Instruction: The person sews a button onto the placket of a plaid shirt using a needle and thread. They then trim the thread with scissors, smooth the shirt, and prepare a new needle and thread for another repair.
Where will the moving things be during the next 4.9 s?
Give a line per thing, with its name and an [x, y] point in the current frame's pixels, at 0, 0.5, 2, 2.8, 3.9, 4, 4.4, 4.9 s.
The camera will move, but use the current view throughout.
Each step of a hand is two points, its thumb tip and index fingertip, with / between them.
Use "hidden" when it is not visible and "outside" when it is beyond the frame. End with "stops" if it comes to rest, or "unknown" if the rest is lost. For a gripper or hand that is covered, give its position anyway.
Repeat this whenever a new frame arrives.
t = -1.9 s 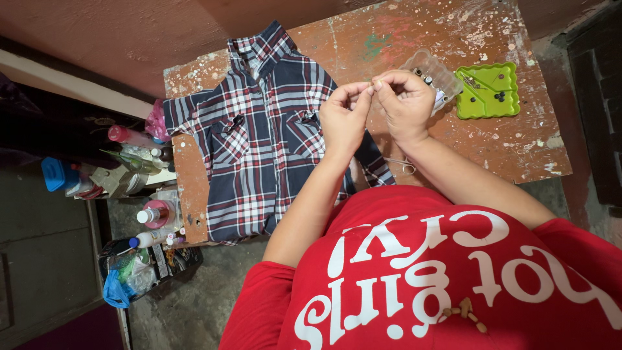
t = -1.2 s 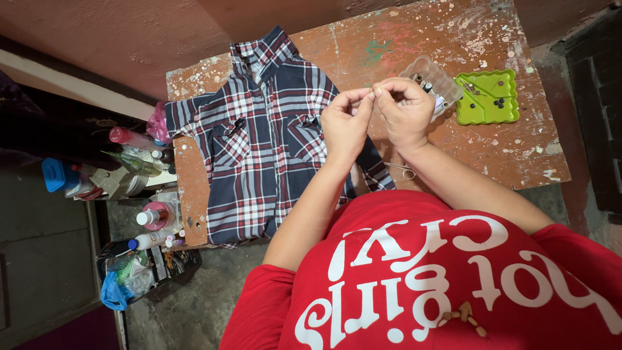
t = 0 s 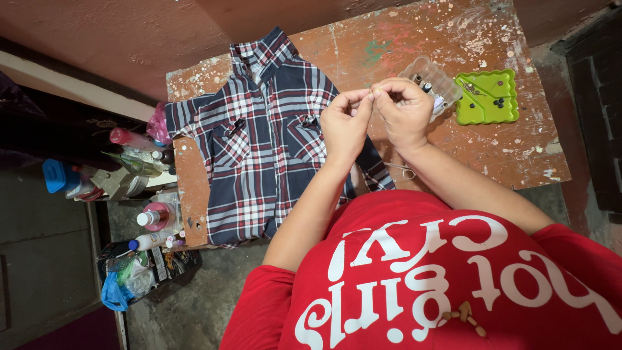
sewing needle: [372, 91] [372, 92] [366, 93] [355, 91] [368, 89] stops
left hand: [372, 96]/[369, 94] [371, 96]/[369, 94] [363, 95]/[363, 93] [353, 92]/[345, 86] [365, 94]/[364, 88] stops

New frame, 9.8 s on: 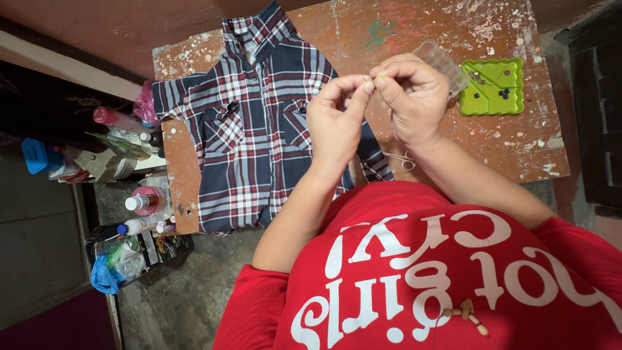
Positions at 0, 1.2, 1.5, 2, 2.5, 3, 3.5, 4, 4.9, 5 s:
sewing needle: [371, 79] [368, 86] [369, 86] [367, 86] [366, 86] [364, 87] [364, 85] [366, 84] [339, 75] [351, 80]
left hand: [369, 86]/[368, 83] [369, 95]/[368, 87] [369, 93]/[365, 87] [368, 94]/[364, 87] [368, 95]/[364, 88] [365, 95]/[361, 88] [360, 92]/[356, 86] [361, 91]/[362, 82] [334, 79]/[334, 72] [348, 85]/[348, 78]
right hand: [379, 80]/[383, 76] [376, 87]/[383, 83] [374, 88]/[381, 83] [372, 89]/[379, 84] [370, 90]/[379, 85] [369, 92]/[377, 87] [379, 83]/[385, 78] [373, 86]/[373, 86] [377, 82]/[378, 81] [376, 83]/[378, 80]

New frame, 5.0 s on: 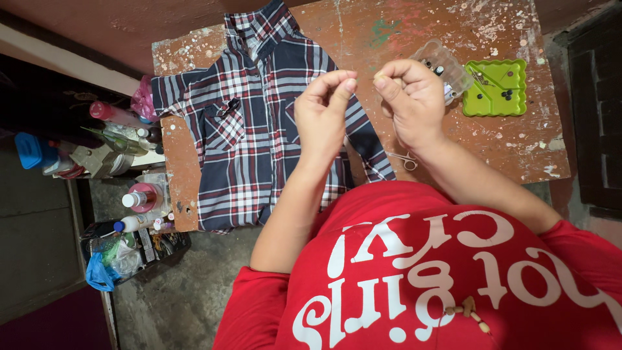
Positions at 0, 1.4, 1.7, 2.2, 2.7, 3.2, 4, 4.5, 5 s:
sewing needle: [356, 77] [377, 85] stops
left hand: [352, 82]/[352, 75] [380, 94]/[376, 88] stops

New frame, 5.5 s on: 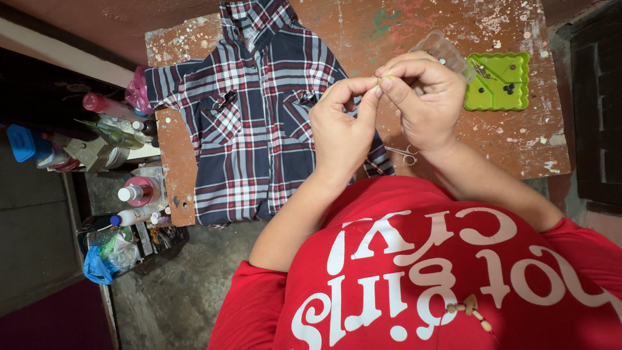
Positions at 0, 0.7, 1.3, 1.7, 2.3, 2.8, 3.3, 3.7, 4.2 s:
sewing needle: [378, 81] [377, 81] [385, 81] [381, 82] [352, 81] [324, 87] [286, 89] [284, 102] [266, 94]
thin dark sewing thread: [381, 80] [378, 80] [403, 80] [384, 83] [390, 79] [369, 89] [344, 84] [341, 89] [334, 87]
left hand: [378, 88]/[376, 82] [375, 88]/[373, 82] [379, 87]/[379, 85] [381, 92]/[380, 86] [343, 90]/[344, 83] [316, 90]/[318, 89] [277, 92]/[281, 91] [276, 100]/[279, 102] [261, 91]/[262, 94]
right hand: [385, 79]/[389, 76] [380, 83]/[384, 76] [417, 81]/[426, 56] [388, 84]/[388, 74] [455, 72]/[451, 79] [420, 89]/[414, 89] [407, 78]/[401, 81] stops

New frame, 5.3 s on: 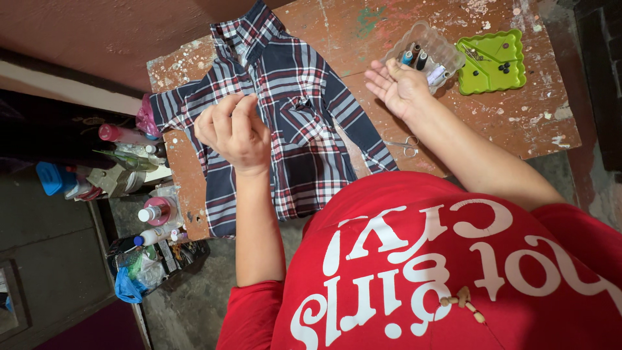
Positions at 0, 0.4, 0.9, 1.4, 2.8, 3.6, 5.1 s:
sewing needle: [257, 96] [251, 93] [246, 93] [233, 95] [223, 109] [251, 126] hidden
thin dark sewing thread: [323, 79] [324, 76] [325, 76] [323, 76] [314, 84] [329, 94] [389, 72]
left hand: [250, 96]/[251, 97] [245, 93]/[247, 94] [239, 97]/[243, 95] [226, 93]/[227, 97] [219, 107]/[221, 109] [248, 127]/[248, 126] [392, 69]/[377, 58]
right hand: [391, 60]/[385, 62] [400, 59]/[394, 62] [404, 58]/[397, 62] [415, 56]/[407, 58] [406, 59]/[401, 63] [408, 59]/[404, 62] [394, 58]/[391, 61]

